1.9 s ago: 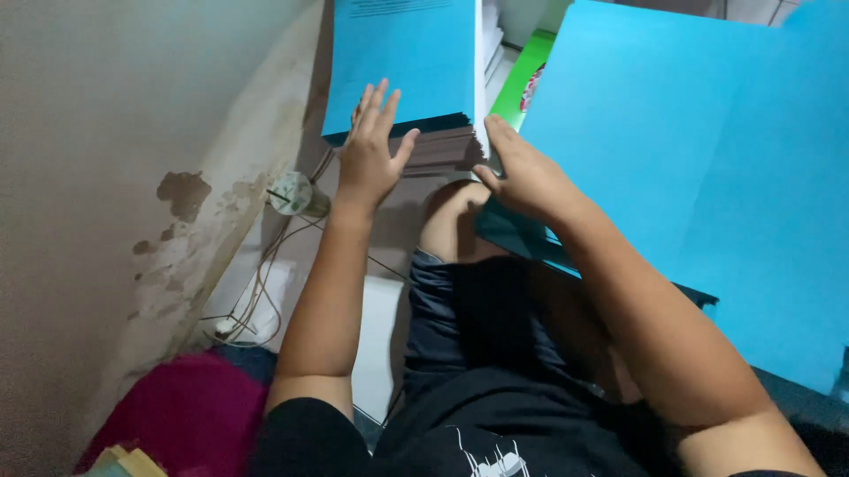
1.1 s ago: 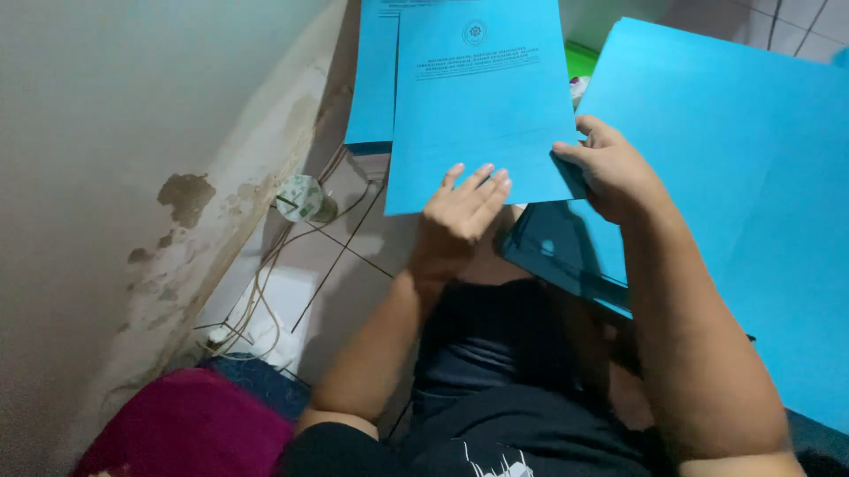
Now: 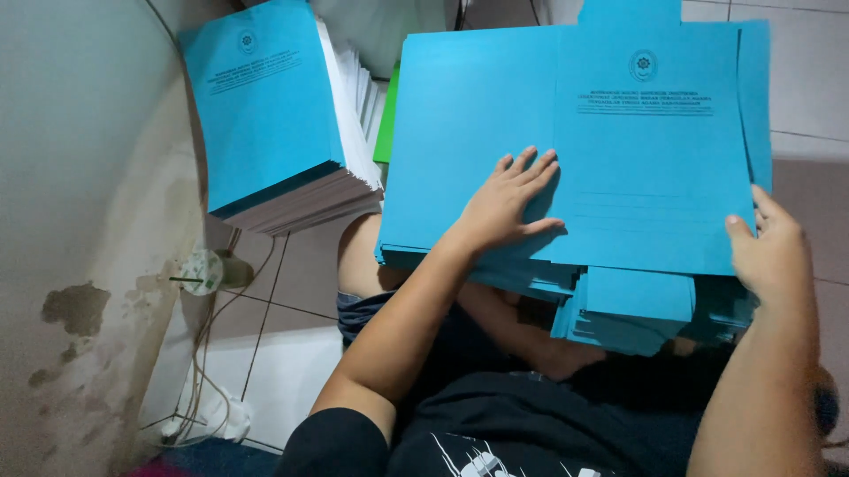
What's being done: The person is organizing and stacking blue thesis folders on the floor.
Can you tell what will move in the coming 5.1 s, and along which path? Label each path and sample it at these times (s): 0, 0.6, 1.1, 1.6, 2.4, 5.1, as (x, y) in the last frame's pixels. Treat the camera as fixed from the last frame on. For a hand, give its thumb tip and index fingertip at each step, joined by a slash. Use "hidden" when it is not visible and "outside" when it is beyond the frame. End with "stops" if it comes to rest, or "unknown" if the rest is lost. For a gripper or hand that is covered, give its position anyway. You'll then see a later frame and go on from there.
blue folder with printed emblem: (646, 148) (641, 151) (612, 142) (563, 168) (573, 158) (567, 148)
left hand: (561, 226)/(559, 163) (560, 238)/(561, 171) (545, 203)/(559, 172) (377, 144)/(385, 101) (578, 152)/(576, 115) (578, 153)/(564, 104)

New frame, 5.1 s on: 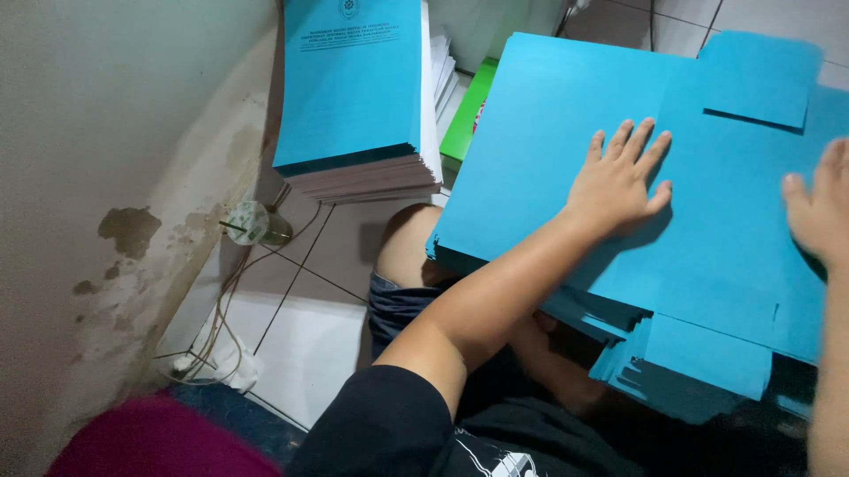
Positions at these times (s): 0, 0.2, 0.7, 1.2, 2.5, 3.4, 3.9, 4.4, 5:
blue folder with printed emblem: (657, 179) (659, 185) (660, 183) (659, 185) (661, 183) (665, 184) (659, 182) (667, 185) (666, 199)
left hand: (669, 186)/(666, 133) (672, 187)/(670, 135) (673, 186)/(669, 133) (673, 187)/(668, 134) (669, 187)/(664, 135) (669, 183)/(666, 135) (661, 179)/(661, 133) (660, 179)/(662, 135) (674, 257)/(679, 204)
right hand: (781, 191)/(832, 154) (731, 286)/(802, 229) (797, 327)/(763, 373) (696, 270)/(732, 235) (768, 155)/(828, 118) (690, 172)/(751, 140) (728, 75)/(758, 68) unknown

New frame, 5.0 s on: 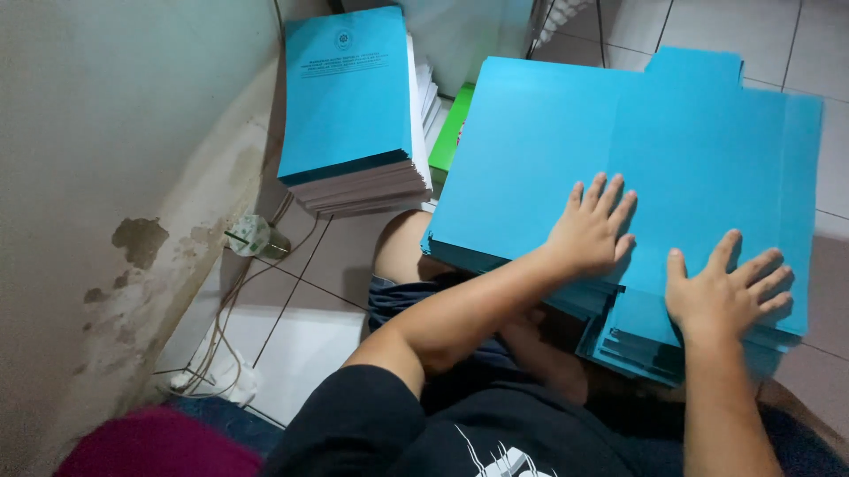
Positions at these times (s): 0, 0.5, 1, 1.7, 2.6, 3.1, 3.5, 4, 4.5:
blue folder with printed emblem: (624, 183) (643, 176) (640, 183) (623, 185) (624, 177) (629, 182) (626, 178) (527, 149) (527, 149)
left hand: (635, 233)/(634, 186) (698, 135)/(694, 88) (639, 156)/(635, 115) (594, 223)/(588, 177) (601, 223)/(587, 171) (624, 195)/(626, 154) (633, 111)/(626, 77) (514, 257)/(534, 233) (311, 172)/(293, 148)
right hand: (678, 250)/(746, 235) (677, 245)/(743, 226) (682, 248)/(744, 229) (666, 244)/(723, 224) (703, 181)/(768, 164) (691, 241)/(757, 220) (695, 235)/(756, 214) (601, 234)/(643, 211) (382, 162)/(368, 128)

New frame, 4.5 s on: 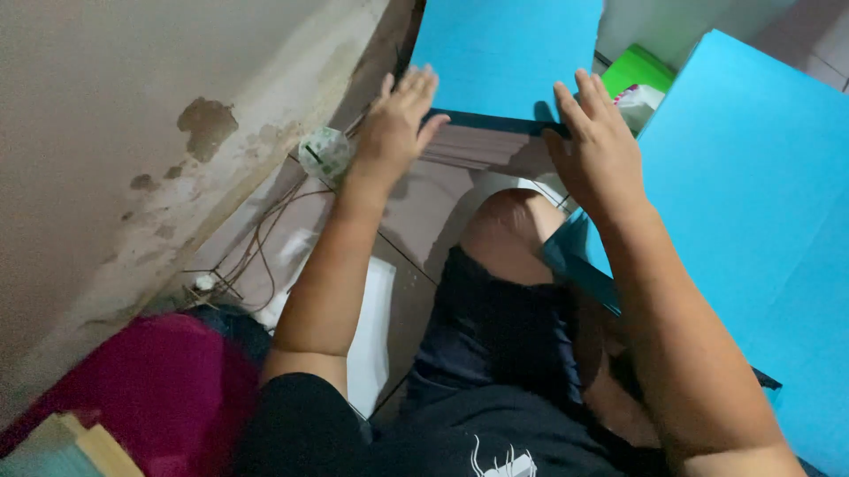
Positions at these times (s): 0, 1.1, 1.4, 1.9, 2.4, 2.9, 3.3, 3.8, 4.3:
blue folder with printed emblem: (507, 46) outside outside outside outside outside outside outside (809, 246)
left hand: (450, 116)/(437, 76) (735, 306)/(756, 290) (792, 274)/(823, 250) (793, 307)/(835, 247) (788, 307)/(827, 257) (787, 307)/(824, 256) (781, 286)/(820, 252) outside outside
right hand: (551, 135)/(560, 88) outside outside outside outside outside outside (793, 307)/(818, 272) (733, 299)/(760, 268)

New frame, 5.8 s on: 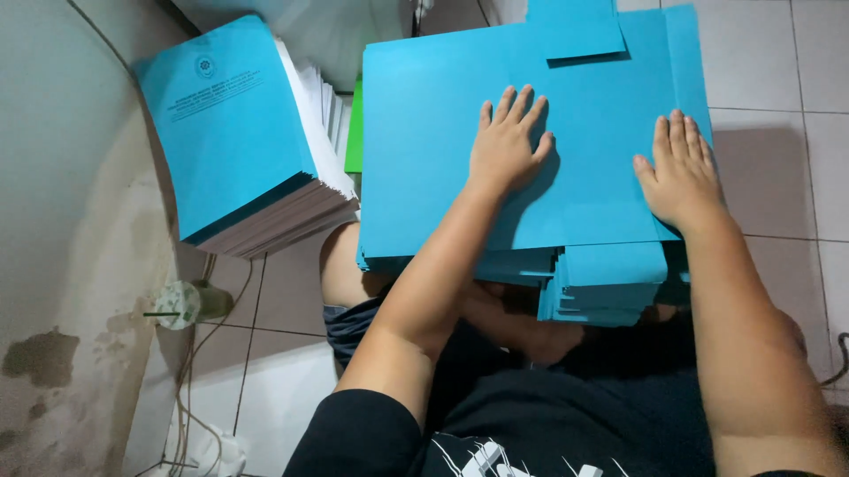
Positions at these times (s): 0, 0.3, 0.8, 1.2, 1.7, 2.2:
left hand: (550, 133)/(543, 96) (550, 131)/(533, 88) (546, 124)/(531, 82) (545, 126)/(528, 86) stops
right hand: (637, 157)/(663, 117) (641, 154)/(668, 116) (631, 56)/(650, 20) (624, 145)/(634, 92) (637, 193)/(630, 194) (638, 218)/(631, 234)

